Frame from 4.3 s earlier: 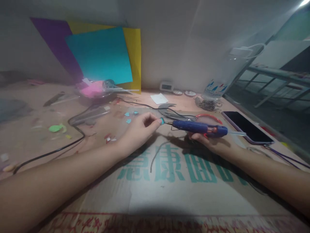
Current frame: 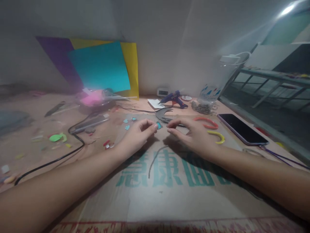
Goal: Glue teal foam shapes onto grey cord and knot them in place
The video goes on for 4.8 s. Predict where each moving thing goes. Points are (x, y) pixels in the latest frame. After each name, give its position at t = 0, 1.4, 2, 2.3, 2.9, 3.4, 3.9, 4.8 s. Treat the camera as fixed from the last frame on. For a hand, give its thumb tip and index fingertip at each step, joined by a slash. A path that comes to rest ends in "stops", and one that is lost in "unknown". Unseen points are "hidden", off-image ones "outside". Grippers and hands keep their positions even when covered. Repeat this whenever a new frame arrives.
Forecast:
small teal foam shape: (159, 126) (161, 129) (163, 132) (164, 133) (165, 133) (167, 137) (167, 138) (159, 125)
scissors with red and yellow handles: (200, 125) (200, 125) (200, 125) (200, 125) (200, 125) (200, 125) (200, 125) (193, 125)
left hand: (159, 126)/(155, 131) (162, 129)/(157, 135) (164, 131)/(159, 137) (165, 132)/(159, 138) (165, 133)/(160, 138) (167, 136)/(162, 141) (167, 137)/(163, 141) (159, 125)/(155, 131)
right hand: (169, 129)/(169, 128) (170, 128)/(170, 131) (168, 133)/(169, 135) (168, 135)/(168, 136) (174, 123)/(174, 129) (168, 132)/(169, 137) (167, 132)/(169, 137) (198, 131)/(191, 123)

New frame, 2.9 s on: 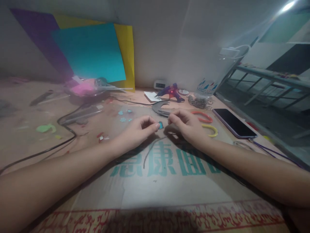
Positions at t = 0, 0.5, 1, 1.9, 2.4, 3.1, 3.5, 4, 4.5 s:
small teal foam shape: (161, 125) (163, 129) (163, 130) (155, 117) (152, 113) (149, 111) (149, 112) (150, 113) hidden
scissors with red and yellow handles: (194, 116) (194, 116) (194, 116) (189, 118) (187, 115) (185, 110) (178, 116) stops
left hand: (162, 125)/(156, 131) (163, 128)/(157, 133) (163, 129)/(159, 134) (155, 117)/(151, 123) (153, 114)/(148, 121) (152, 111)/(147, 118) (153, 113)/(147, 119) (153, 118)/(149, 120) (153, 124)/(153, 120)
right hand: (170, 116)/(170, 122) (164, 124)/(165, 129) (163, 124)/(165, 129) (194, 124)/(187, 116) unknown

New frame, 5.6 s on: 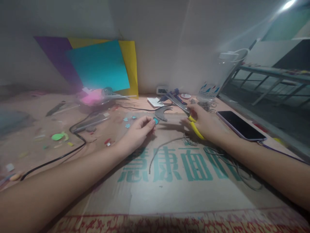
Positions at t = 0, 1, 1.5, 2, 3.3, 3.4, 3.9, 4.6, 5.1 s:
small teal foam shape: (156, 120) (165, 133) (166, 139) (166, 132) (164, 131) (164, 130) (164, 131) (164, 129) (172, 119)
scissors with red and yellow handles: (188, 113) (193, 117) stops
left hand: (157, 120)/(154, 128) (163, 134)/(161, 138) (165, 137)/(163, 143) (165, 133)/(164, 138) (162, 129)/(159, 135) (162, 129)/(160, 134) (163, 134)/(162, 137) (160, 128)/(160, 131) (162, 134)/(162, 138)
right hand: (181, 118)/(185, 110) (189, 116)/(187, 117) (167, 135)/(168, 138) (166, 129)/(169, 134) (167, 129)/(166, 132) (167, 128)/(167, 132) (167, 129)/(167, 133) (168, 127)/(168, 132) (175, 118)/(177, 124)

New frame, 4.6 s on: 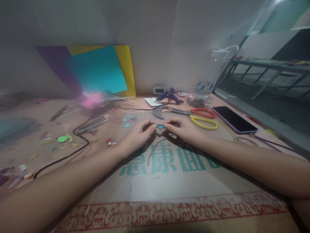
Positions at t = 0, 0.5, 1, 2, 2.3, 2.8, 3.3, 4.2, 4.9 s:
small teal foam shape: (160, 127) (167, 117) (166, 119) (165, 121) (165, 122) (165, 122) (164, 124) (162, 127) (160, 128)
small teal foam shape: (132, 117) (132, 117) (132, 117) (146, 110) (143, 108) (138, 112) (133, 118) stops
left hand: (156, 126)/(157, 128) (158, 131)/(159, 135) (126, 108)/(127, 110) (145, 113)/(146, 114) (141, 109)/(140, 116) (137, 111)/(134, 117) (130, 115)/(128, 120) (157, 126)/(158, 126) (157, 128)/(155, 133)
right hand: (163, 125)/(165, 129) (169, 116)/(172, 121) (168, 118)/(170, 122) (166, 119)/(168, 124) (166, 121)/(168, 125) (167, 121)/(168, 125) (165, 122)/(168, 126) (164, 124)/(165, 129) (163, 126)/(164, 130)

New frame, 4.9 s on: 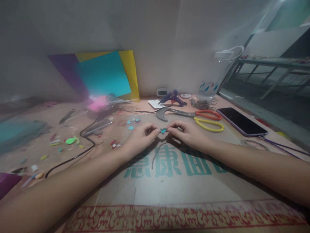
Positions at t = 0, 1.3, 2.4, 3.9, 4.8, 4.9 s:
small teal foam shape: (163, 131) (165, 133) (168, 126) (164, 126) stops
long grey cord: (160, 146) (160, 146) (156, 151) (163, 142) (157, 140) (158, 140)
left hand: (161, 130)/(158, 136) (162, 132)/(160, 138) (158, 156)/(159, 159) (164, 137)/(163, 139) (162, 129)/(158, 134) (162, 128)/(157, 134)
right hand: (166, 129)/(168, 133) (167, 130)/(167, 133) (169, 124)/(172, 128) (179, 122)/(173, 119) unknown

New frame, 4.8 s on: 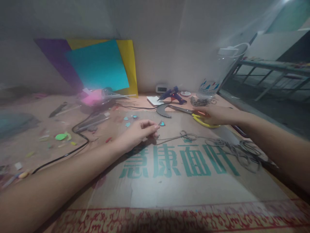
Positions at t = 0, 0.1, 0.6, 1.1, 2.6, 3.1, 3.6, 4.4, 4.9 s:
long grey cord: (156, 139) (157, 139) (158, 140) (154, 136) (153, 130) (153, 131) (154, 133) stops
left hand: (161, 127)/(157, 132) (161, 126)/(156, 132) (160, 127)/(156, 133) (157, 126)/(153, 129) (152, 124)/(150, 123) (153, 125)/(152, 126) (154, 128)/(155, 126) (153, 126)/(154, 128) (153, 129)/(154, 125)

